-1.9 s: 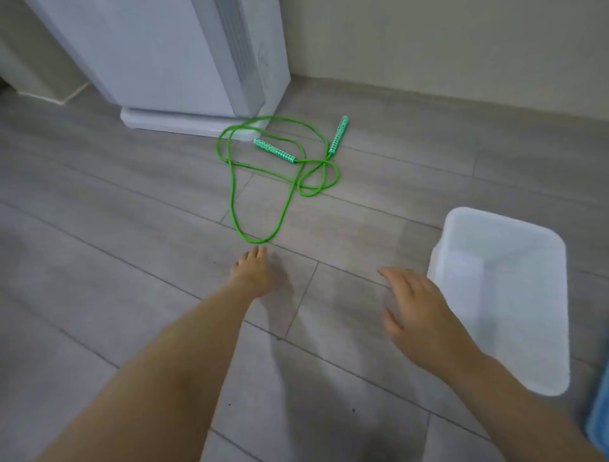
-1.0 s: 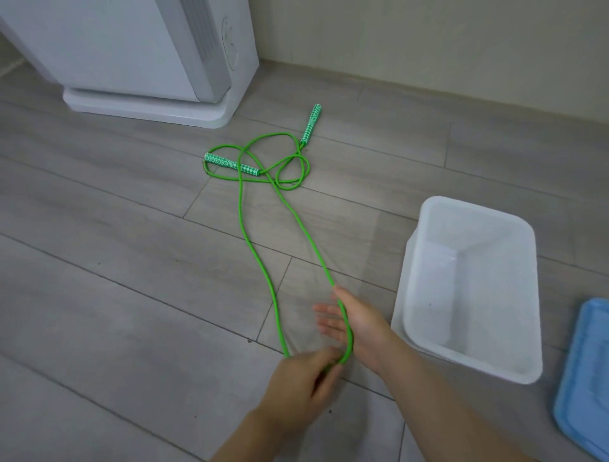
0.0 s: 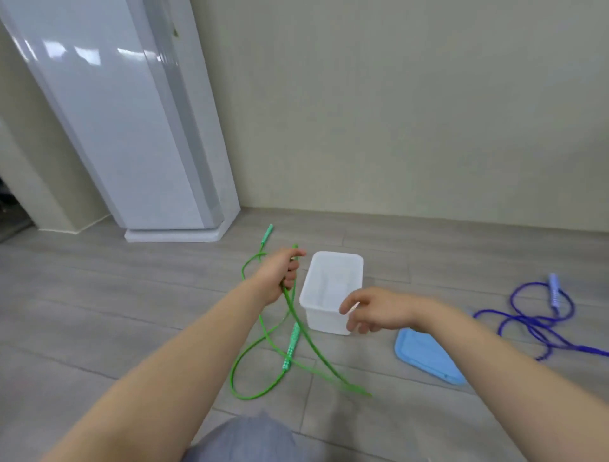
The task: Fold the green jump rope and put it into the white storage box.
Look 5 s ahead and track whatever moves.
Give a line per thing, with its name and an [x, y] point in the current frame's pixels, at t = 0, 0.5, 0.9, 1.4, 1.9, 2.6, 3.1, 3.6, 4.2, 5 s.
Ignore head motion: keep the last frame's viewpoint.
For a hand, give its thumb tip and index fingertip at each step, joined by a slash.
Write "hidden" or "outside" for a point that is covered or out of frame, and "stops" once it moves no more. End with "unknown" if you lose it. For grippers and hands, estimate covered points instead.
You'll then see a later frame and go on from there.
green jump rope: [290, 319] [300, 344] [303, 345] [316, 335] [316, 329] [323, 332] [356, 309] [343, 328] [344, 333] [359, 323]
left hand: [297, 254]/[304, 253] [335, 275]/[341, 294] [278, 339]/[275, 346] [292, 367]/[282, 364] [294, 349]/[288, 354] [365, 226]/[347, 242] [376, 221]/[391, 234] [390, 248]/[385, 267] [389, 255]/[382, 279] [382, 262]/[391, 268]
right hand: [351, 316]/[340, 314] [370, 285]/[365, 277] [367, 308]/[360, 307] [374, 309]/[369, 298] [379, 310]/[376, 305] [366, 264]/[366, 248] [400, 248]/[403, 241] [392, 279]/[394, 250] [392, 299]/[389, 268] [420, 238]/[419, 237]

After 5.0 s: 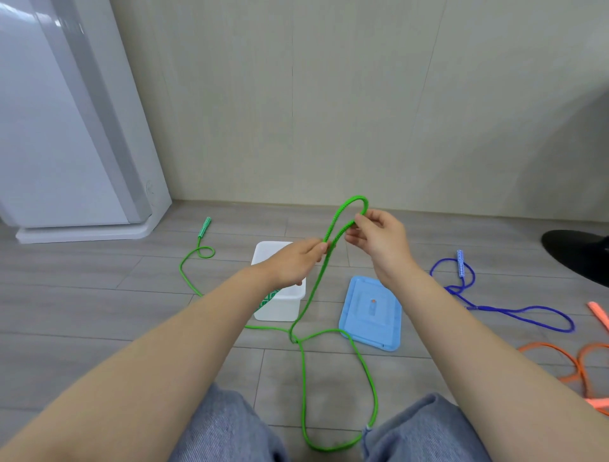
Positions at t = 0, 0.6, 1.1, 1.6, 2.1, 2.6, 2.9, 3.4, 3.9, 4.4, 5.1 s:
green jump rope: [304, 305] [308, 281] [297, 260] [308, 281] [317, 281] [274, 255] [288, 253] [302, 254] [264, 243] [278, 251] [300, 263]
left hand: [324, 242]/[332, 248] [318, 213]/[324, 228] [287, 200]/[292, 210] [301, 240]/[306, 255] [330, 256]/[322, 271] [256, 215]/[264, 224] [285, 230]/[294, 233] [313, 228]/[317, 241] [255, 217]/[260, 218] [275, 232]/[282, 230] [308, 224]/[317, 261]
right hand: [357, 218]/[356, 217] [332, 298]/[314, 283] [350, 324]/[349, 327] [355, 235]/[350, 241] [340, 234]/[334, 238] [361, 273]/[364, 283] [346, 240]/[325, 246] [313, 256]/[315, 257] [359, 301]/[362, 309] [370, 237]/[360, 244] [333, 255]/[328, 267]

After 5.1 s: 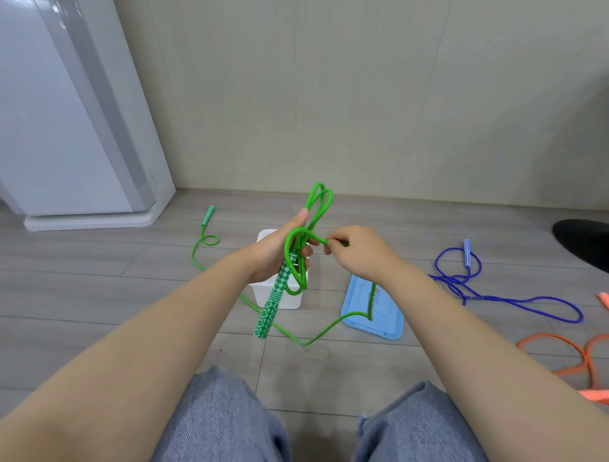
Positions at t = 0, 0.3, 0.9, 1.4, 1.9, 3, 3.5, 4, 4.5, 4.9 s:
green jump rope: [300, 250] [302, 262] [300, 241] [320, 257] [292, 229] [280, 247] [299, 259] [293, 256] [290, 242] [303, 241]
left hand: [308, 210]/[317, 248] [321, 251]/[319, 264] [303, 237]/[305, 239] [344, 269]/[338, 266] [298, 199]/[302, 210] [288, 208]/[283, 222] [320, 229]/[322, 251] [315, 245]/[315, 252] [304, 216]/[309, 228] [331, 240]/[330, 240]
right hand: [334, 242]/[328, 254] [332, 236]/[339, 248] [363, 210]/[355, 208] [343, 205]/[333, 205] [329, 280]/[306, 267] [362, 216]/[357, 223] [333, 224]/[329, 226] [345, 219]/[352, 221] [327, 234]/[317, 239] [323, 234]/[319, 238]

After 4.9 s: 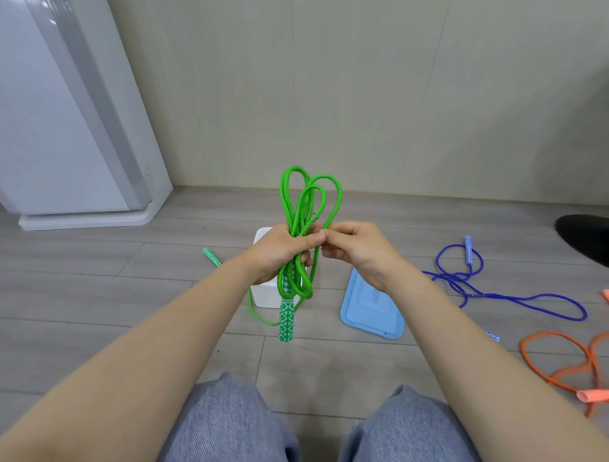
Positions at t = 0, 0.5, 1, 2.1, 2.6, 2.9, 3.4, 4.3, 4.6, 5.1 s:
green jump rope: [299, 240] [293, 230] [250, 227] [299, 258] [270, 245] [289, 242] [294, 240] [284, 248] [299, 251] [300, 259]
left hand: [328, 239]/[327, 239] [307, 211]/[311, 221] [242, 192]/[248, 207] [323, 255]/[322, 254] [280, 222]/[280, 235] [305, 217]/[309, 227] [315, 224]/[313, 238] [303, 230]/[296, 240] [318, 234]/[323, 249] [311, 262]/[310, 269]
right hand: [320, 233]/[315, 237] [326, 284]/[312, 257] [362, 259]/[379, 279] [327, 238]/[320, 249] [371, 213]/[361, 221] [325, 229]/[327, 230] [306, 249]/[314, 252] [344, 239]/[334, 252] [330, 244]/[322, 258] [328, 258]/[333, 270]

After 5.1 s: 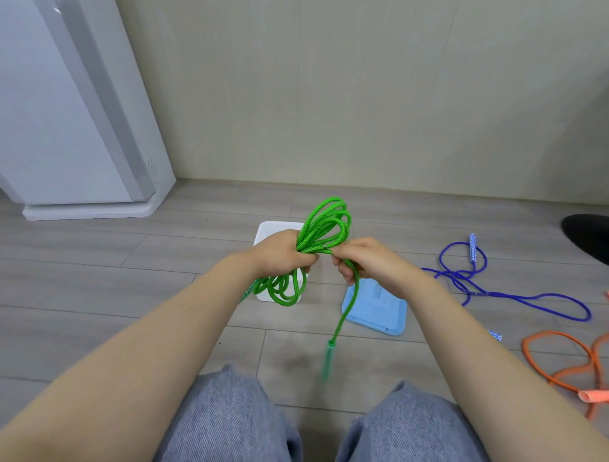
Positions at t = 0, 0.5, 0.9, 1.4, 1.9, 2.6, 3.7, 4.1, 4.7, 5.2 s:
green jump rope: [303, 253] [280, 253] [289, 292] [353, 282] [295, 243] [320, 291] [309, 283] [331, 265] [301, 240] [298, 235]
left hand: [314, 256]/[312, 263] [286, 255]/[278, 254] [292, 306]/[278, 303] [361, 297]/[350, 291] [306, 245]/[300, 246] [318, 288]/[317, 278] [298, 281]/[293, 281] [327, 274]/[321, 272] [311, 224]/[314, 231] [310, 218]/[311, 229]
right hand: [332, 252]/[336, 265] [331, 268]/[325, 281] [308, 266]/[310, 273] [353, 238]/[359, 249] [323, 251]/[324, 277] [316, 246]/[337, 254] [316, 275]/[317, 279] [340, 261]/[335, 257] [325, 253]/[315, 250] [306, 267]/[303, 261]

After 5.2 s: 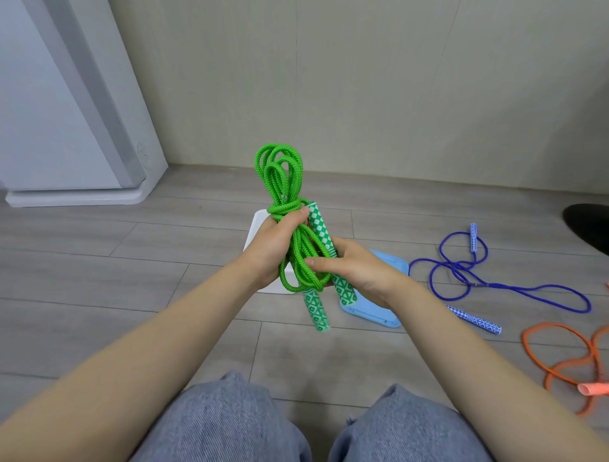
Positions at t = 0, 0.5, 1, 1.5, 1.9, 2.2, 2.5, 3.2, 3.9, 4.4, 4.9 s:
green jump rope: [295, 227] [300, 226] [299, 232] [311, 237] [314, 230] [311, 230] [309, 229] [318, 227] [316, 216] [305, 214] [306, 222]
left hand: [308, 208]/[310, 220] [310, 210]/[315, 214] [312, 209]/[317, 220] [323, 262]/[334, 252] [315, 243]/[316, 248] [320, 221]/[318, 230] [317, 220]/[315, 229] [330, 222]/[329, 225] [328, 216]/[324, 224] [316, 208]/[311, 231] [309, 207]/[308, 231]
right hand: [304, 262]/[300, 255] [320, 271]/[297, 261] [311, 275]/[299, 264] [321, 270]/[317, 259] [324, 258]/[318, 248] [320, 257]/[316, 251] [338, 267]/[326, 259] [326, 250]/[312, 248] [318, 257]/[312, 241] [325, 250]/[320, 244] [330, 256]/[315, 245]

